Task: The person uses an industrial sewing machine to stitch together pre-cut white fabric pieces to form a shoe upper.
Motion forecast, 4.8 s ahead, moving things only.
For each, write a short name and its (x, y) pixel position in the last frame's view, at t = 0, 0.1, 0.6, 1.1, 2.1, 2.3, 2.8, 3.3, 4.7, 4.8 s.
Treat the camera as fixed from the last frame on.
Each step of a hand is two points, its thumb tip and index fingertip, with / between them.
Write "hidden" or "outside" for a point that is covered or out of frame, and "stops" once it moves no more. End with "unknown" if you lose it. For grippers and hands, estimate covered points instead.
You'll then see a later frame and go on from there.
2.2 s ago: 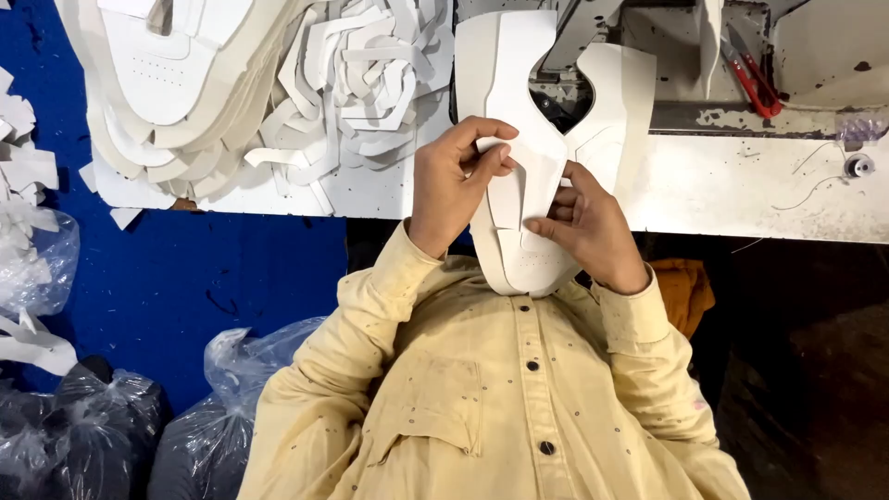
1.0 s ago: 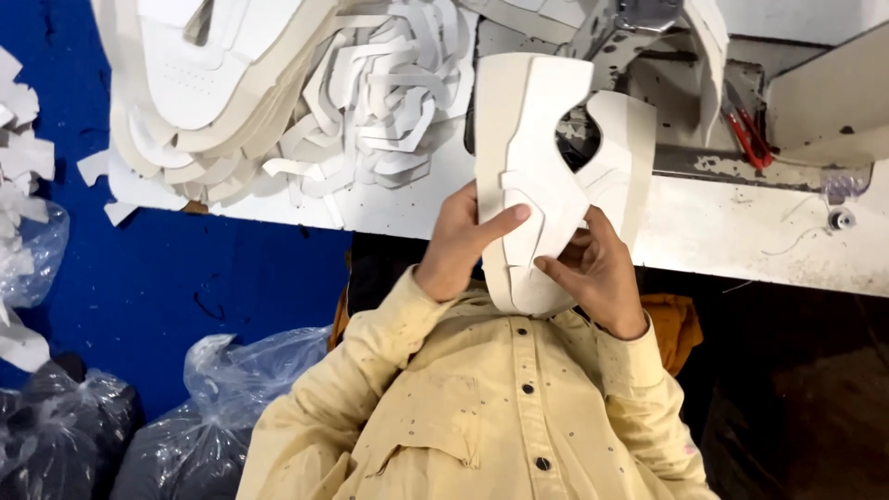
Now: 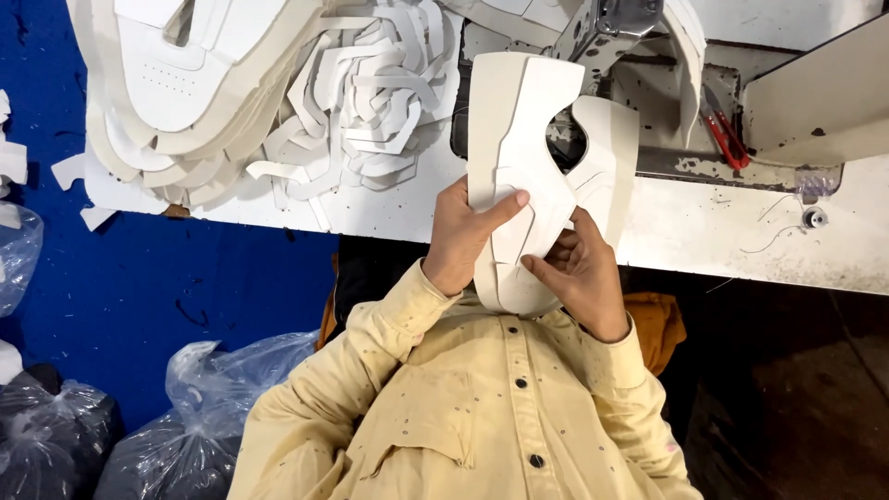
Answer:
white shoe upper: (546, 187) (545, 187) (543, 180) (540, 189) (579, 184) (568, 171) (559, 108) (551, 94) (550, 76) (550, 77)
white angled overlay strip: (551, 204) (551, 204) (544, 194) (535, 202) (577, 207) (584, 177) (599, 97) (591, 72) (601, 38) (607, 33)
left hand: (523, 198)/(523, 183) (523, 199)/(521, 183) (517, 192)/(515, 180) (509, 191)/(504, 175) (554, 180)/(551, 154) (569, 156)/(563, 124) (593, 62)/(593, 13) (583, 31)/outside (574, 48)/(558, 5) (577, 41)/outside
right hand: (525, 259)/(548, 207) (524, 259)/(545, 210) (519, 244)/(547, 196) (512, 252)/(537, 202) (592, 235)/(571, 208) (561, 206)/(546, 206) (575, 119)/(550, 123) (572, 89)/(546, 106) (587, 57)/(564, 74) (592, 51)/(569, 59)

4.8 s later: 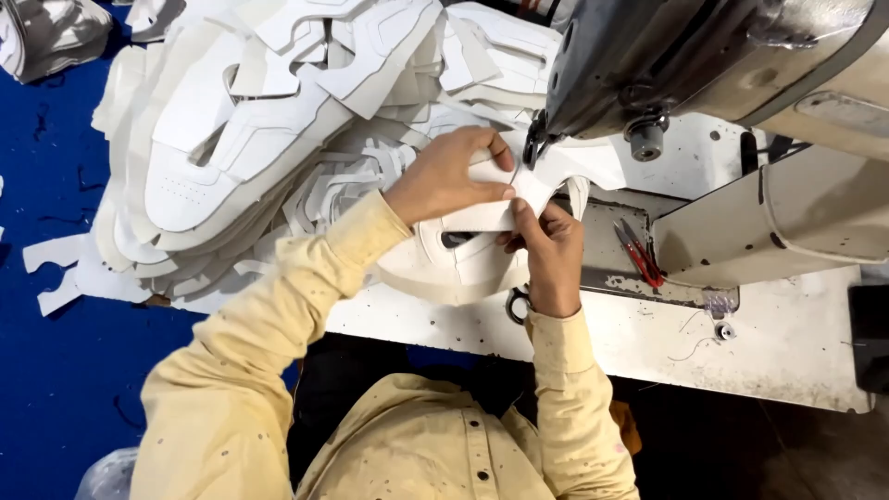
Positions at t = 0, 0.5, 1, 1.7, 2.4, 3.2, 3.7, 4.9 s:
white shoe upper: (493, 215) (490, 216) (494, 227) (550, 226) (546, 182) (531, 215) (531, 215) (543, 216)
white shoe upper: hidden hidden hidden hidden (474, 43) (329, 106) (278, 53) (232, 112)
black scissors: (518, 303) (518, 303) (518, 303) hidden hidden (436, 241) (463, 239) hidden
left hand: (508, 195)/(499, 168) (517, 172)/(504, 150) (514, 163)/(502, 140) (501, 197)/(478, 164) (489, 92)/(487, 76) (386, 167)/(365, 161) (385, 57)/outside (503, 203)/(491, 162)
right hand: (520, 201)/(505, 205) (537, 182)/(518, 219) (591, 236)/(566, 228) (639, 283)/(658, 236) (526, 317)/(535, 300) (435, 270)/(447, 248) (502, 300)/(504, 283) (561, 268)/(597, 228)

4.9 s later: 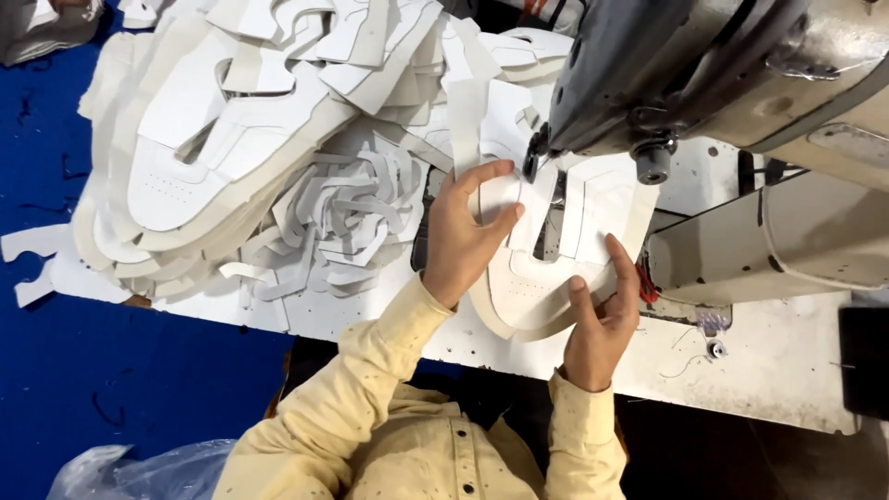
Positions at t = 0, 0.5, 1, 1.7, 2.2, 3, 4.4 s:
white shoe upper: (556, 222) (555, 212) (551, 209) (548, 190) (549, 178) (484, 169) (532, 195)
left hand: (516, 209)/(506, 167) (525, 191)/(509, 150) (516, 213)/(507, 169) (521, 183)/(505, 132) (523, 178)/(509, 112) (505, 233)/(481, 175) (514, 251)/(500, 210)
right hand: (572, 276)/(609, 236) (571, 267)/(614, 226) (563, 272)/(605, 231) (572, 245)/(615, 196) (574, 229)/(614, 182) (815, 279)/(885, 265) (820, 274)/(880, 253)

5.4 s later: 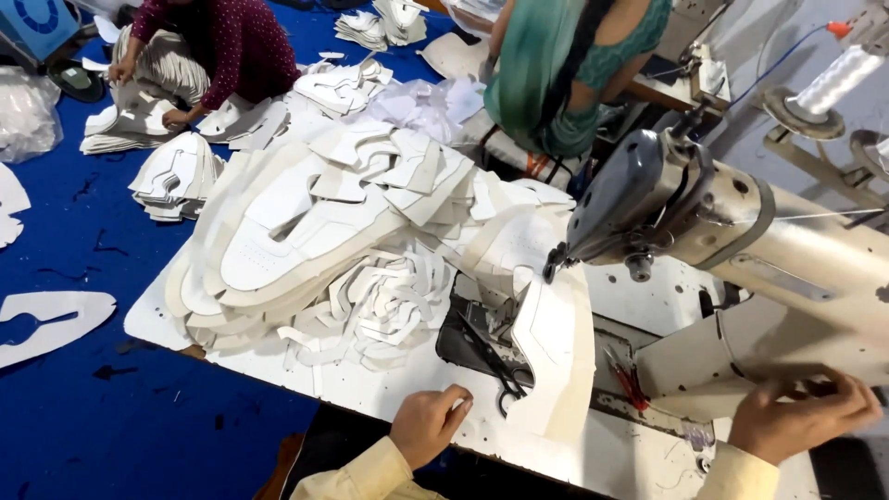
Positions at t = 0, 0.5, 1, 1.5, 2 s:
right hand: (791, 382)/(823, 371) (773, 402)/(796, 386) (781, 403)/(800, 387) stops

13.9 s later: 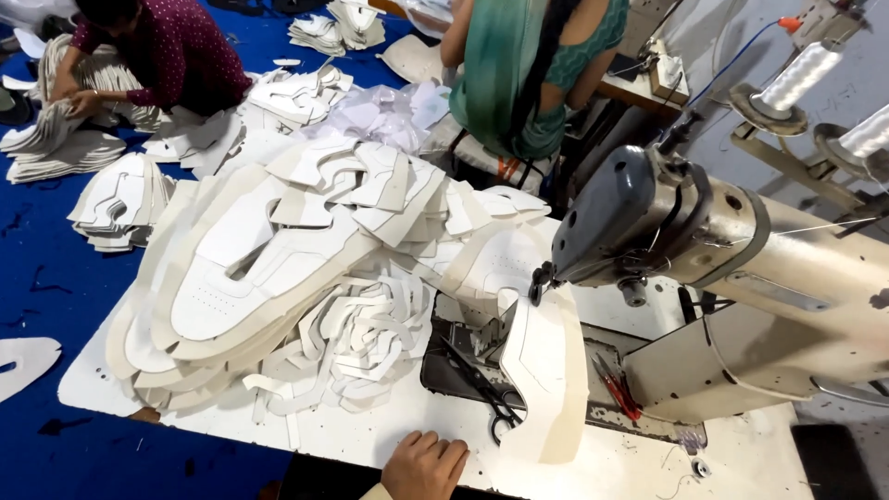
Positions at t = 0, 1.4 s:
left hand: (462, 459)/(454, 451) (448, 447)/(445, 442)

